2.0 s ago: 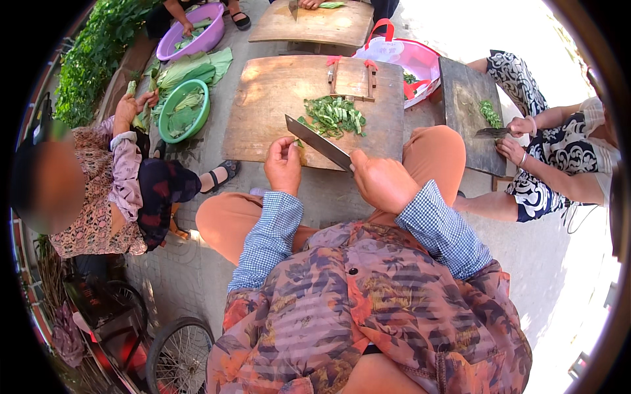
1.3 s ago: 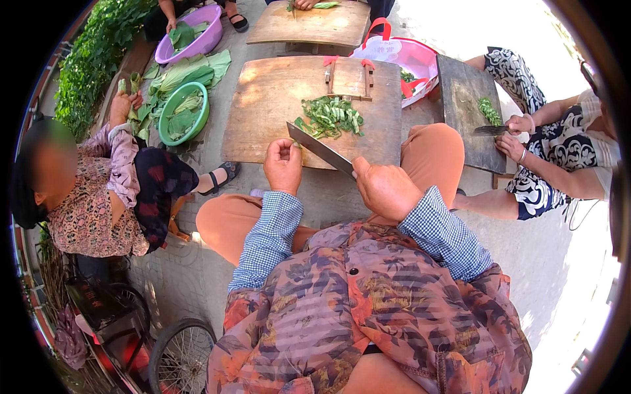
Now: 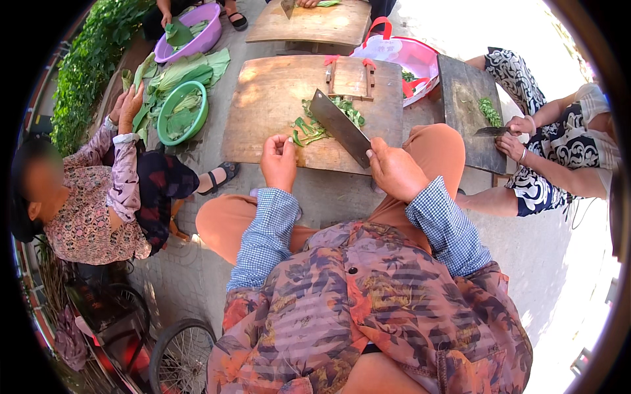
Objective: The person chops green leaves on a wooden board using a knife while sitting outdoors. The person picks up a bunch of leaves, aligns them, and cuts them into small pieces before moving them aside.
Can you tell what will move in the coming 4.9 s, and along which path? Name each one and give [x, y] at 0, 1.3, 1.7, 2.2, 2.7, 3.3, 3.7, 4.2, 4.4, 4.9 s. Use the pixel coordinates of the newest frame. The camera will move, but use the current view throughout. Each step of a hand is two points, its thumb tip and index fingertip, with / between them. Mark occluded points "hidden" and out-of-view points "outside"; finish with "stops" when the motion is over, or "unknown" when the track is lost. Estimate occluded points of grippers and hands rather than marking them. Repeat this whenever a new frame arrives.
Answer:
steel cleaver with black handle: [342, 131] [322, 151] [340, 136] [389, 137] [376, 145] stops
pile of chopped green leaves: [323, 118] [323, 118] [323, 118] [333, 117] [348, 124] [331, 127] stops
left hand: [289, 140]/[287, 139] [294, 141]/[290, 139] [285, 139]/[284, 136] [311, 124]/[302, 113] [344, 129]/[333, 113] [327, 135]/[297, 118] [330, 133]/[299, 116] stops
right hand: [370, 155]/[377, 153] [358, 175]/[357, 166] [367, 159]/[370, 156] [400, 157]/[393, 159] [385, 166]/[381, 167] [388, 163]/[383, 163] stops

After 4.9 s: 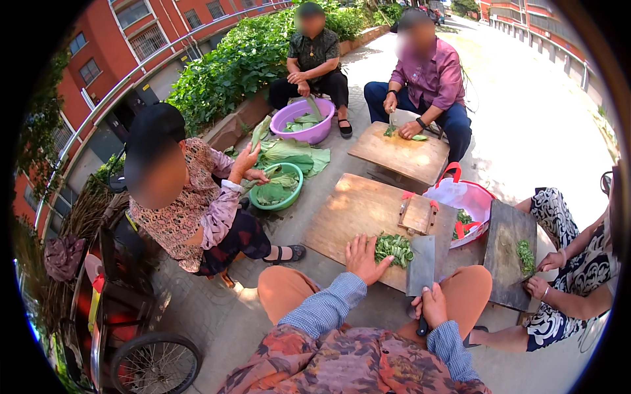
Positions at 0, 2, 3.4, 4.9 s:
steel cleaver with black handle: [421, 270] [420, 269] [427, 270] [406, 268]
left hand: [390, 259]/[372, 236] [389, 258]/[372, 236] [378, 248]/[364, 231] [402, 250]/[388, 231]
right hand: [425, 288]/[422, 288] [425, 287]/[421, 288] [429, 288]/[427, 287] [404, 285]/[402, 283]

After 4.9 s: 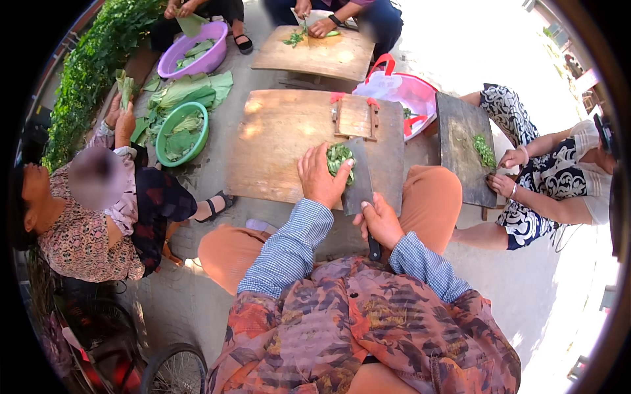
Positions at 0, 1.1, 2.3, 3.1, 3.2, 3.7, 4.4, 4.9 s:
steel cleaver with black handle: [359, 183] [378, 140] [343, 125] [437, 79] [445, 79] [360, 91] [324, 187] [320, 196]
pile of chopped green leaves: [340, 160] [366, 104] [414, 113] stops
left hand: [349, 164]/[325, 144] [381, 106]/[365, 86] [292, 176]/[286, 171] [404, 27]/[397, 15] [403, 48]/[394, 38] [306, 74]/[325, 70] [241, 243]/[211, 240] [207, 268]/[188, 273]
right hand: [363, 204]/[359, 201] [381, 158]/[377, 157] [372, 140]/[366, 137] [441, 103]/[432, 98] [445, 103]/[437, 97] [390, 123]/[377, 116] [354, 181]/[346, 184] [354, 194]/[347, 195]

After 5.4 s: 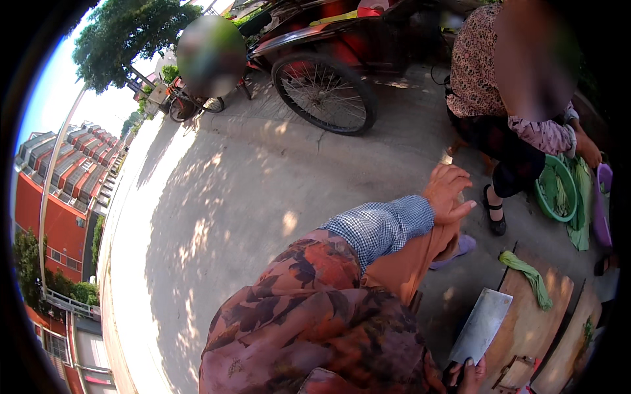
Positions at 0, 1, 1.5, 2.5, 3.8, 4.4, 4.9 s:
steel cleaver with black handle: [479, 331] [485, 327] [497, 333] [505, 357] [492, 357] [496, 355] [495, 365]
left hand: [467, 204]/[467, 183] [464, 201]/[468, 188] [479, 209]/[484, 197] unknown
right hand: [471, 359]/[469, 352] [471, 361]/[472, 349] [478, 363]/[481, 350] [480, 385]/[489, 376] [470, 383]/[472, 381] [472, 386]/[476, 382] [473, 386]/[489, 378]

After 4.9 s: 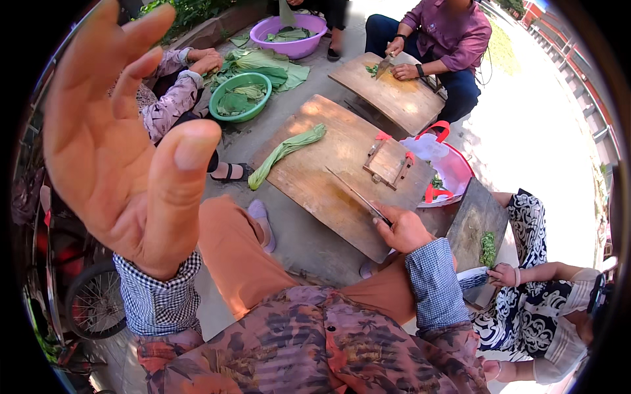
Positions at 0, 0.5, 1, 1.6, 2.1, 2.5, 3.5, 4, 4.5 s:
steel cleaver with black handle: [361, 198] [352, 198] [380, 167] [381, 160] stops
long bunch of green leaves: [286, 151] [287, 146] [289, 142] [313, 150] [337, 186] [329, 184] [322, 188] [322, 189] [327, 192]
left hand: [212, 136]/[141, 26] [277, 165]/[272, 147] [281, 150]/[279, 135] [305, 160]/[309, 150] [314, 188]/[326, 173] [300, 170]/[306, 164] [307, 172]/[307, 172] [308, 173]/[310, 168] [314, 183]/[318, 180]
right hand: [379, 222]/[373, 204] [371, 228]/[369, 207] [388, 203]/[392, 182] [388, 193]/[394, 167] [367, 187]/[365, 188] [360, 197]/[360, 181] [345, 201]/[343, 197] stops

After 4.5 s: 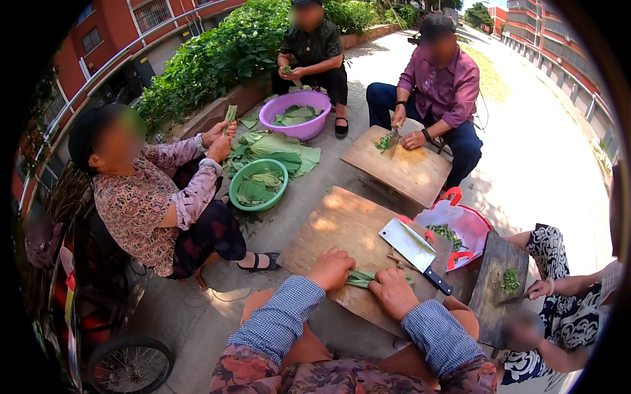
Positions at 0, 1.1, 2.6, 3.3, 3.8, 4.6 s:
long bunch of green leaves: [360, 279] [359, 280] [361, 275] [363, 275] [363, 277] [354, 266]
left hand: [347, 273]/[351, 269] [343, 267]/[346, 260] [335, 265]/[338, 260] [343, 279]/[345, 279] [347, 267]/[353, 262] [314, 269]/[312, 266]
right hand: [377, 292]/[373, 288] [383, 286]/[375, 275] [378, 297]/[376, 291] [379, 296]/[376, 292] [380, 282]/[381, 277] [378, 288]/[378, 283]

